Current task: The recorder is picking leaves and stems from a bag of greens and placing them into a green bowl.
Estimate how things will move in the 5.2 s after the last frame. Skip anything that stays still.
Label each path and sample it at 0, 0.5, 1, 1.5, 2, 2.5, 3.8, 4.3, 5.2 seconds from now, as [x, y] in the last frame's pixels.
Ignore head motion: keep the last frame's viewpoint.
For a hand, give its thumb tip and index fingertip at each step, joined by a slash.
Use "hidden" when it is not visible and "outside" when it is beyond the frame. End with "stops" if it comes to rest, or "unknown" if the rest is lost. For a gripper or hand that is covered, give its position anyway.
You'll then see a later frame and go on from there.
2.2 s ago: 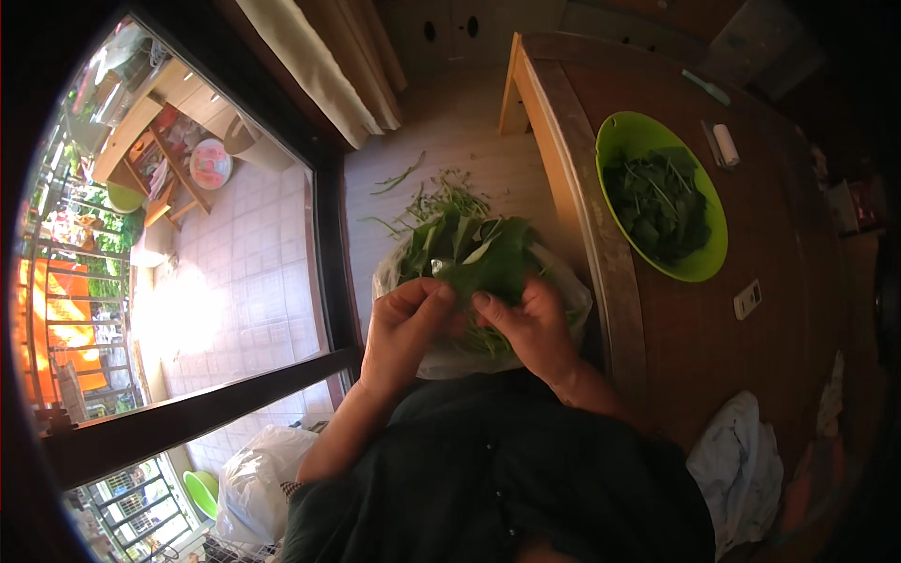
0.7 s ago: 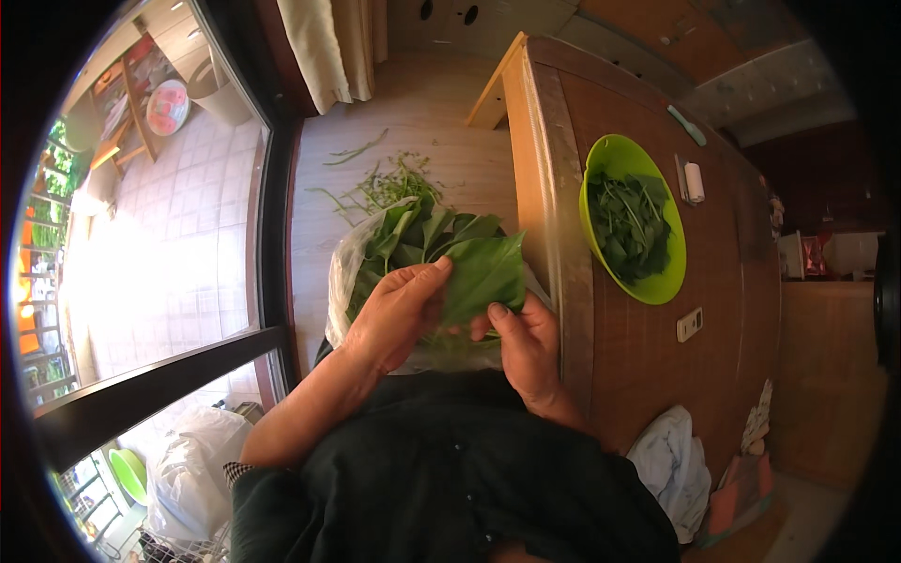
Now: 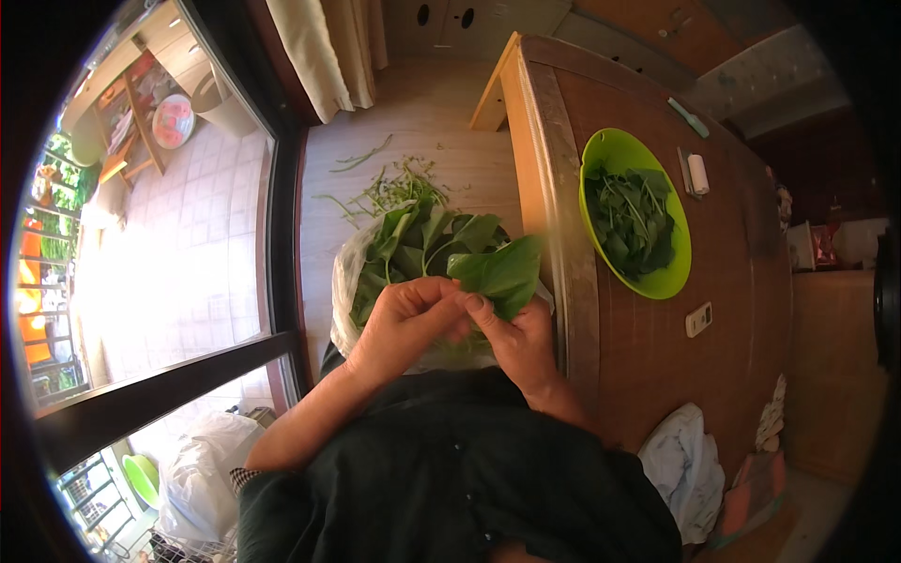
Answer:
broad green leaf: [500, 273] [534, 261] [639, 219] [639, 219] [639, 219] [639, 219] [639, 219] hidden hidden
long green vine stem: hidden [481, 315] [459, 302] [459, 297] [473, 294] [455, 301] [426, 295] [374, 258] [342, 247]
left hand: [464, 298]/[471, 313] [469, 311]/[477, 324] [449, 286]/[451, 290] [455, 291]/[452, 280] [453, 318]/[460, 309] [432, 312]/[440, 298] [413, 276]/[415, 267] [324, 217]/[329, 213] [266, 204]/[275, 202]
right hand: [468, 301]/[467, 285] [502, 272]/[494, 272] [496, 276]/[485, 251] [470, 304]/[464, 288] [517, 266]/[509, 259] [484, 304]/[483, 301] [449, 303]/[448, 307] [466, 322]/[465, 324] [489, 323]/[487, 325]

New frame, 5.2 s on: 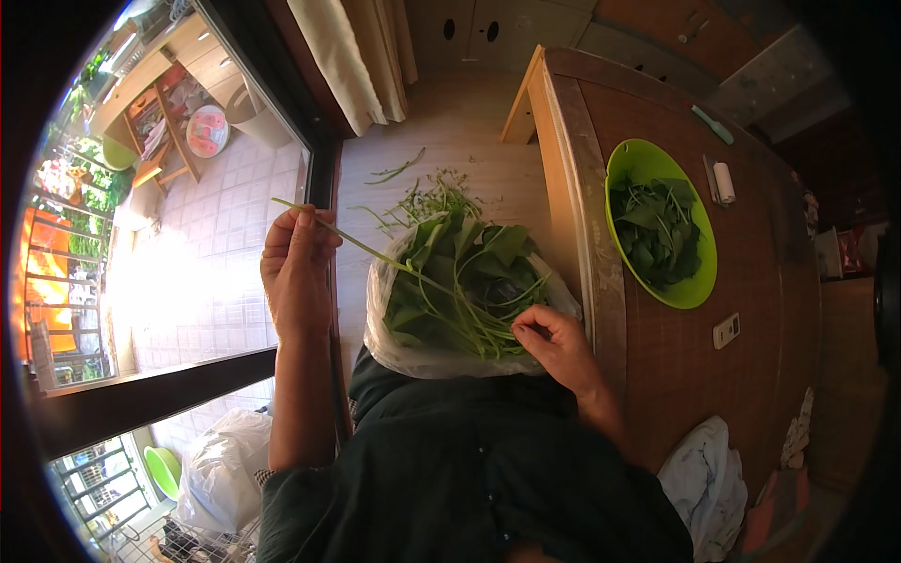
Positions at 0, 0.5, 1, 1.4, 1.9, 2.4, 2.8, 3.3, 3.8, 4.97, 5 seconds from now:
long green vine stem: [377, 255] [466, 300] [484, 292] [484, 293] [469, 301] [430, 286] [408, 270] [449, 295] [467, 284] [463, 294] [460, 294]
left hand: [305, 213]/[314, 212] [455, 288]/[457, 283] [465, 302]/[466, 293] [466, 306]/[466, 296] [457, 289]/[458, 285] [412, 251]/[419, 249] [359, 224]/[371, 223] [427, 259]/[437, 260] [457, 285]/[466, 277] [452, 284]/[457, 258] [448, 282]/[453, 257]
right hand: [517, 330]/[515, 332] [511, 292]/[508, 285] [514, 285]/[511, 279] [500, 293]/[502, 285] [485, 300]/[486, 297] [493, 320]/[492, 320] [515, 339]/[514, 337] [515, 303]/[514, 277] [477, 290]/[481, 288] [489, 294]/[488, 290] [493, 297]/[491, 294]

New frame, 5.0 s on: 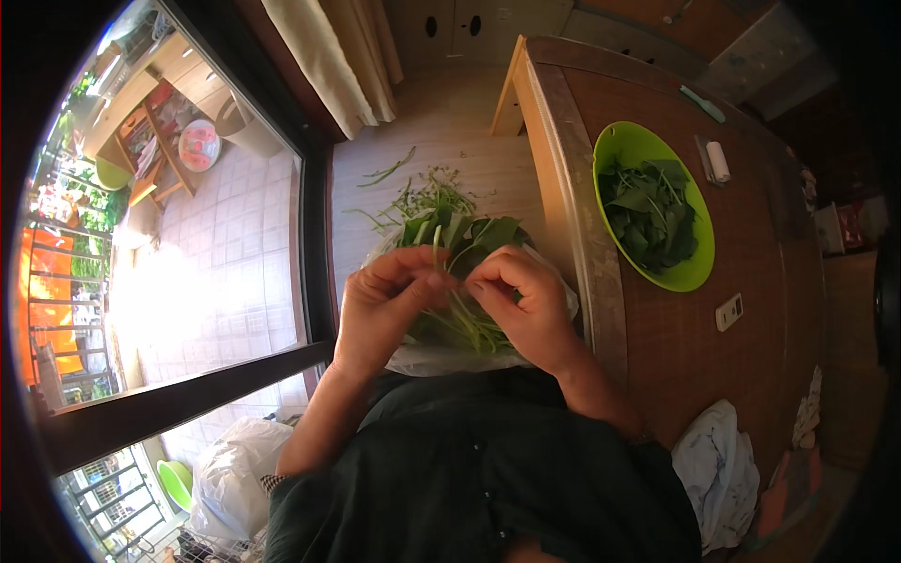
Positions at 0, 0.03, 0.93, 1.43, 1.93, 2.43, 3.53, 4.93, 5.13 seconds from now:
long green vine stem: [449, 289] [446, 289] [410, 274] [451, 286] [473, 283] [463, 283] [423, 282] [436, 284] [466, 300]
left hand: [437, 279]/[441, 253] [433, 277]/[437, 252] [377, 242]/[379, 220] [439, 280]/[446, 261] [457, 301]/[461, 284] [453, 294]/[453, 289] [386, 246]/[392, 243] [405, 259]/[408, 255] [453, 302]/[450, 296]
right hand: [476, 287]/[474, 283] [480, 291]/[478, 287] [529, 325]/[528, 325] [512, 280]/[509, 262] [497, 272]/[495, 271] [473, 275]/[473, 278] [498, 302]/[499, 302] [463, 303]/[460, 303] [466, 305]/[467, 307]

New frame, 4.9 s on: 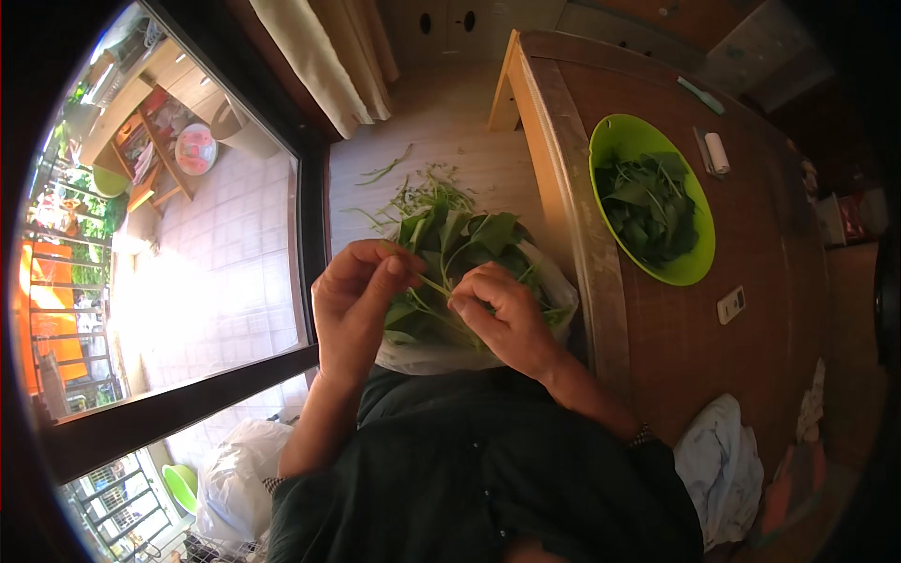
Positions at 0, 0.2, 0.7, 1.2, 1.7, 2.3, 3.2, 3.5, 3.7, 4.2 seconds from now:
long green vine stem: [432, 284] [463, 300] [455, 298] [441, 304] [448, 307] [435, 280] [447, 283] [465, 297] [451, 291] [436, 309]
short green stalk piece: hidden hidden hidden hidden hidden [430, 273] [448, 285] [538, 272] [656, 191] hidden
thin strip of stem peel: hidden hidden [458, 304] [494, 200] hidden hidden hidden hidden hidden hidden
left hand: [400, 260]/[403, 256] [449, 302]/[446, 296] [441, 288]/[442, 283] [420, 289]/[425, 286] [423, 290]/[429, 290] [416, 261]/[423, 259] [438, 283]/[442, 280] [444, 291]/[449, 277] [433, 284]/[439, 273] [415, 278]/[420, 266]
right hand: [461, 303]/[458, 302] [464, 304]/[465, 306] [467, 307]/[468, 310] [488, 158]/[485, 157] [439, 139]/[444, 136] [443, 289]/[440, 290] [456, 285]/[451, 283] [570, 239]/[574, 224] [652, 209]/[671, 191] [465, 300]/[467, 293]

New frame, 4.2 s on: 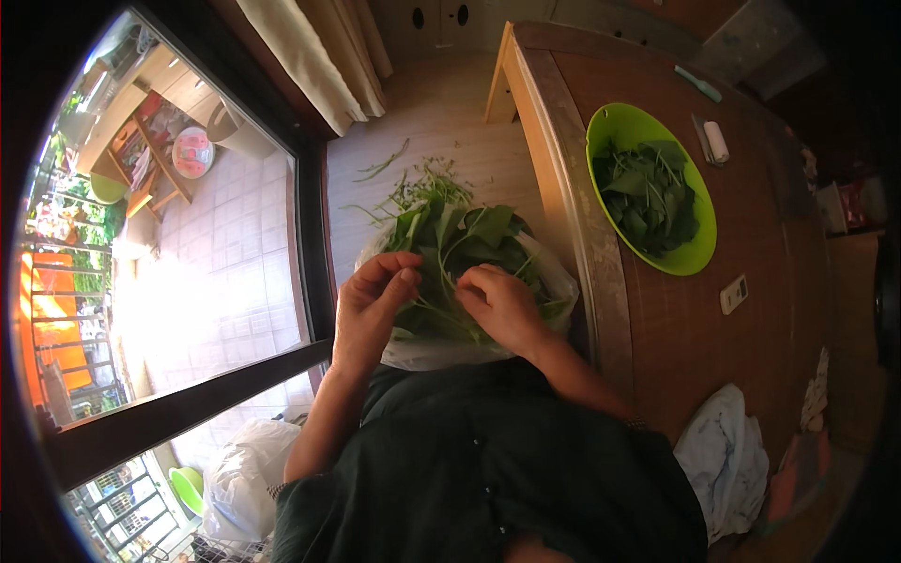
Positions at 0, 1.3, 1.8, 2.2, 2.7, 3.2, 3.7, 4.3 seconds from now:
long green vine stem: [435, 303] [465, 323] [470, 319] [482, 317] [484, 288] [478, 285] [469, 294] [466, 280]
curled green leaf: [491, 227] [490, 268] [493, 263] [552, 226] [635, 182] stops
left hand: [412, 272]/[418, 260] [453, 303]/[458, 308] [459, 307]/[465, 305] [459, 301]/[468, 307] [458, 284]/[469, 274] [459, 302]/[458, 286] [444, 300]/[447, 291] [452, 298]/[455, 289]
right hand: [463, 293]/[466, 286] [465, 304]/[454, 287] [465, 295]/[456, 281] [526, 253]/[519, 254] [527, 255]/[507, 236] [498, 270]/[492, 263] [497, 292]/[497, 295] [480, 271]/[475, 279]

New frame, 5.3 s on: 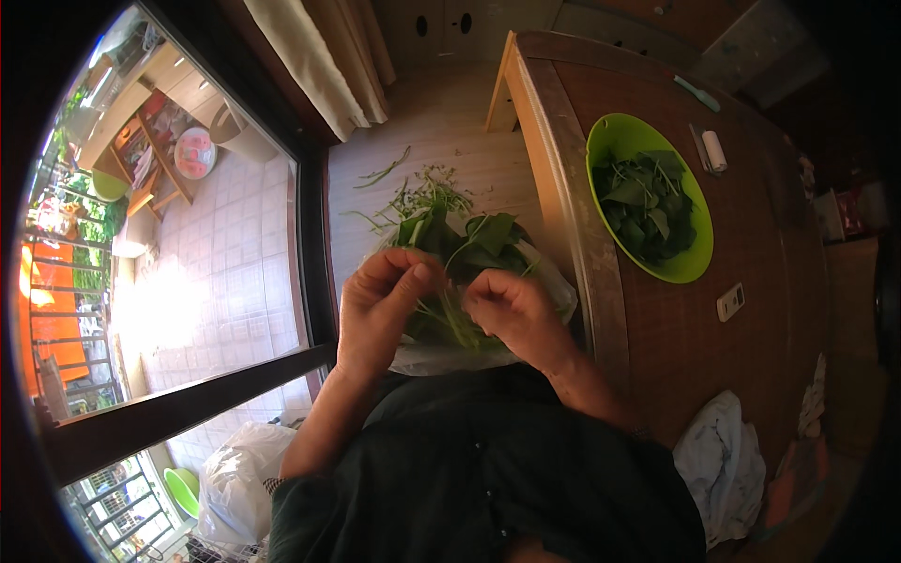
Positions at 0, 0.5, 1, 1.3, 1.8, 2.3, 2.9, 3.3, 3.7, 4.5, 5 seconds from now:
long green vine stem: [445, 300] [403, 271] [380, 264] [381, 265] [471, 284] [488, 298] [492, 301] [470, 293] [440, 281] [395, 260] [387, 250]
left hand: [423, 267]/[429, 266] [345, 226]/[353, 227] [303, 219]/[312, 214] [300, 219]/[310, 215] [454, 285]/[459, 280] [472, 312]/[474, 303] [474, 318]/[474, 305] [466, 306]/[465, 298] [436, 279]/[438, 273] [322, 228]/[332, 226] [307, 225]/[314, 222]
right hand: [468, 305]/[467, 309] [483, 330]/[484, 335] [502, 335]/[501, 339] [507, 331]/[507, 333] [500, 274]/[495, 262] [501, 287]/[505, 281] [511, 288]/[516, 284] [477, 288]/[474, 288] [477, 288]/[475, 287] [517, 318]/[515, 317] [526, 323]/[524, 323]

